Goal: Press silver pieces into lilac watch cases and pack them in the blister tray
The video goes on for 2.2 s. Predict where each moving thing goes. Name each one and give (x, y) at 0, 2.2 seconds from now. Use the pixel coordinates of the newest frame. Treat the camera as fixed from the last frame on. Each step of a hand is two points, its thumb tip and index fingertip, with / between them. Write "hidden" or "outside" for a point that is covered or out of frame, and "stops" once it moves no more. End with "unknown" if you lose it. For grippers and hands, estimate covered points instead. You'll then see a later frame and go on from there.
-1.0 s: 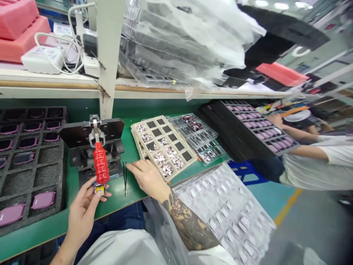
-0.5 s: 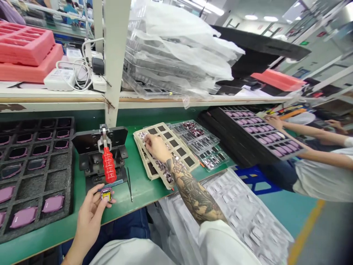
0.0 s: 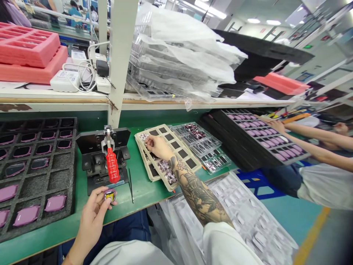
left hand: (108, 197)/(107, 189) (111, 195)/(114, 192)
right hand: (149, 147)/(145, 145) (157, 154)/(156, 155)

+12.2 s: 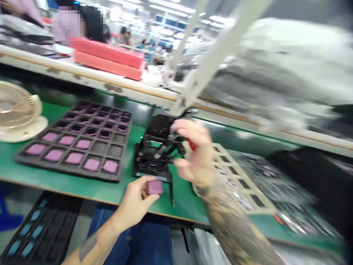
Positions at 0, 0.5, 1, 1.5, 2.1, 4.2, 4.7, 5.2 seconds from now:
lilac watch case: (154, 188) (152, 189) (151, 182) (157, 166) hidden hidden hidden hidden
lilac watch case: hidden (154, 164) (151, 162) (184, 180) (182, 183) hidden hidden (100, 149)
lilac watch case: (105, 134) (105, 134) (105, 134) (105, 134) (105, 134) hidden hidden (157, 185)
red press lever: (191, 143) (222, 85) stops
black tweezers: (172, 193) (172, 193) (172, 193) (172, 193) (172, 193) (178, 182) (196, 193) (226, 213)
lilac watch back cover: (154, 186) (152, 188) (151, 182) (158, 165) hidden hidden hidden hidden
left hand: (158, 197)/(159, 183) (157, 195)/(151, 183) (154, 189)/(150, 177) (153, 169)/(159, 162) (160, 179)/(163, 165) unknown
right hand: (178, 156)/(177, 136) (221, 139)/(221, 130) (155, 168)/(147, 158) (185, 186)/(186, 173) (182, 189)/(182, 176) (171, 197)/(173, 182) (165, 195)/(164, 189) (205, 203)/(199, 197)

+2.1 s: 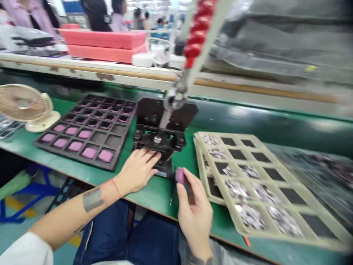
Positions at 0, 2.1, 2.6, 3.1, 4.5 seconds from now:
lilac watch case: (180, 177) hidden hidden (97, 138) (97, 138)
lilac watch case: (105, 126) hidden hidden (149, 175) (151, 181)
black tweezers: (172, 190) (182, 177) (197, 191) (229, 219) (184, 193)
right hand: (179, 184)/(182, 169) (169, 191)/(174, 176) (155, 187)/(156, 181) (197, 201)/(192, 194) (181, 190)/(179, 187)

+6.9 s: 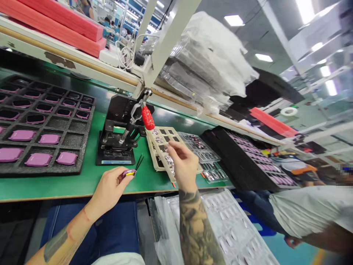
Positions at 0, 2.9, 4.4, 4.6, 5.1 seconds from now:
lilac watch back cover: hidden (207, 217) (129, 175) (125, 174) (129, 172)
right hand: (165, 147)/(162, 143) (209, 220)/(204, 212) (134, 176)/(130, 174) (136, 174)/(132, 176) (135, 170)/(135, 163)

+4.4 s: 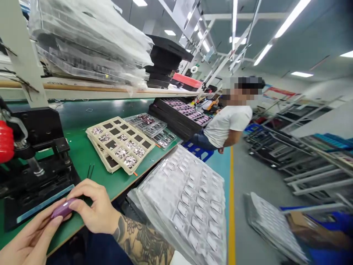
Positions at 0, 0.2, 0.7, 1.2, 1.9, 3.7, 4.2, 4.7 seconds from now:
lilac watch case: hidden hidden hidden hidden (30, 183) outside outside outside
lilac watch case: (64, 211) (56, 216) (62, 207) (38, 217) (17, 218) hidden hidden hidden
red press lever: (4, 141) (4, 141) (4, 141) outside outside stops
lilac watch back cover: hidden hidden hidden hidden (30, 182) hidden hidden outside
lilac watch back cover: (63, 208) (56, 212) (61, 206) (38, 215) (17, 217) hidden hidden hidden
left hand: (58, 219)/(56, 208) (60, 212)/(58, 203) (62, 217)/(64, 191) (44, 215)/(42, 206) (25, 223)/(18, 211) outside unknown
right hand: (59, 213)/(63, 207) (62, 208)/(66, 209) (69, 198)/(67, 188) outside (42, 193)/(28, 185) unknown

